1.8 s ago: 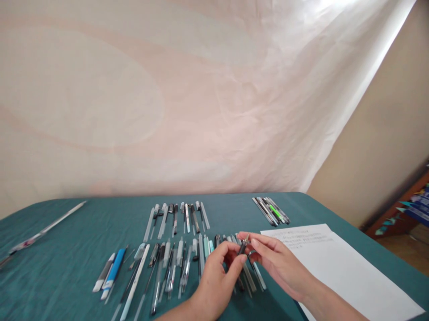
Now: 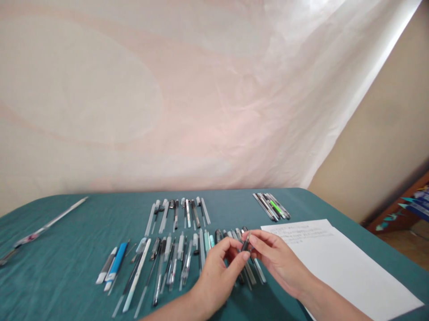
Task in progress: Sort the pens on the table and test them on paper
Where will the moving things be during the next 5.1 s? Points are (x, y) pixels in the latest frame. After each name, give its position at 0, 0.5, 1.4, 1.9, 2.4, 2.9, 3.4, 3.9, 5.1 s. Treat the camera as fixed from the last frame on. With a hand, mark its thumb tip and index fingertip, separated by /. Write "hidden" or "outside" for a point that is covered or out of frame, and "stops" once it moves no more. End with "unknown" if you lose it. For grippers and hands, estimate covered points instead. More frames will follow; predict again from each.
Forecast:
clear pen with black grip: (241, 259) (242, 255) (234, 252) (252, 244) (275, 221) (318, 227) (337, 234) stops
small metal pen tip cone: (248, 238) (249, 240) (227, 218) (222, 229) (248, 227) (291, 222) (310, 236) stops
left hand: (247, 253)/(246, 254) (247, 255)/(248, 258) (233, 231)/(236, 233) (235, 235)/(241, 241) (249, 276)/(262, 275) stops
right hand: (252, 238)/(244, 238) (252, 238)/(246, 240) (251, 249)/(246, 240) (253, 249)/(243, 238) (286, 217)/(270, 218) (304, 221)/(299, 221) (318, 232)/(322, 242) (318, 233)/(322, 242) (322, 232)/(325, 241)

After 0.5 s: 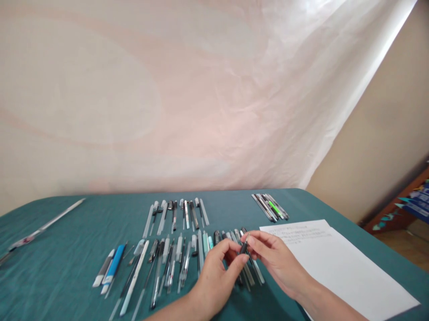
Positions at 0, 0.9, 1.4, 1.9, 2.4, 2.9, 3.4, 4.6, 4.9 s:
clear pen with black grip: (241, 257) (233, 254) (250, 246) (273, 222) (316, 228) (334, 234) (333, 236) (336, 235) (312, 239)
small metal pen tip cone: (247, 241) (225, 219) (221, 231) (246, 228) (289, 223) (308, 237) (308, 238) (310, 237) (285, 229)
left hand: (246, 256)/(246, 259) (231, 232)/(235, 235) (233, 236)/(239, 242) (247, 277)/(260, 276) (248, 279)/(258, 275) (249, 277)/(259, 275) (251, 277)/(260, 275) (250, 278)/(259, 276) (250, 281)/(257, 278)
right hand: (250, 239)/(244, 241) (249, 250)/(244, 241) (251, 250)/(241, 240) (283, 218)/(268, 219) (302, 222)/(297, 222) (315, 233)/(319, 243) (316, 234)/(320, 242) (319, 232)/(322, 241) (293, 231)/(285, 227)

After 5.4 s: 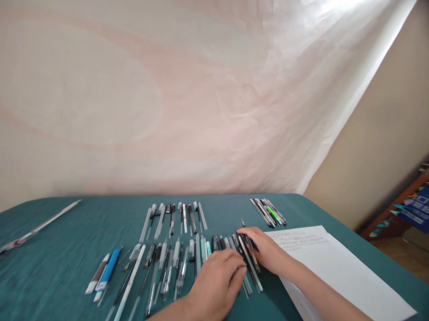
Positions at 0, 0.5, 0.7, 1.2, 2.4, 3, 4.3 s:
clear pen with black grip: (251, 243) (253, 265) (249, 266) (260, 286) (259, 286) (260, 280) (286, 212)
small metal pen tip cone: (243, 223) (240, 223) (243, 222) (230, 254) hidden hidden hidden
dark pen cap: (245, 239) (236, 247) (229, 244) (224, 238) (230, 251) (231, 248) (276, 203)
left hand: (244, 270)/(251, 271) (238, 251)/(236, 243) (233, 246)/(230, 235) (222, 235)/(218, 231) (231, 246)/(229, 247) (232, 245)/(228, 244) (236, 265)/(246, 260)
right hand: (253, 247)/(238, 232) (246, 259)/(234, 240) (243, 265)/(235, 238) (245, 274)/(243, 270) (246, 271)/(242, 268) (245, 267)/(240, 263) (295, 220)/(294, 221)

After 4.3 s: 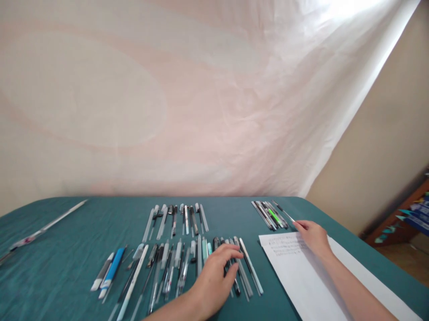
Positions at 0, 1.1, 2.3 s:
left hand: (236, 266)/(247, 261) (226, 252)/(234, 247) (236, 247)/(236, 250)
right hand: (297, 223)/(295, 224) (254, 240)/(251, 231) (241, 264)/(233, 258)

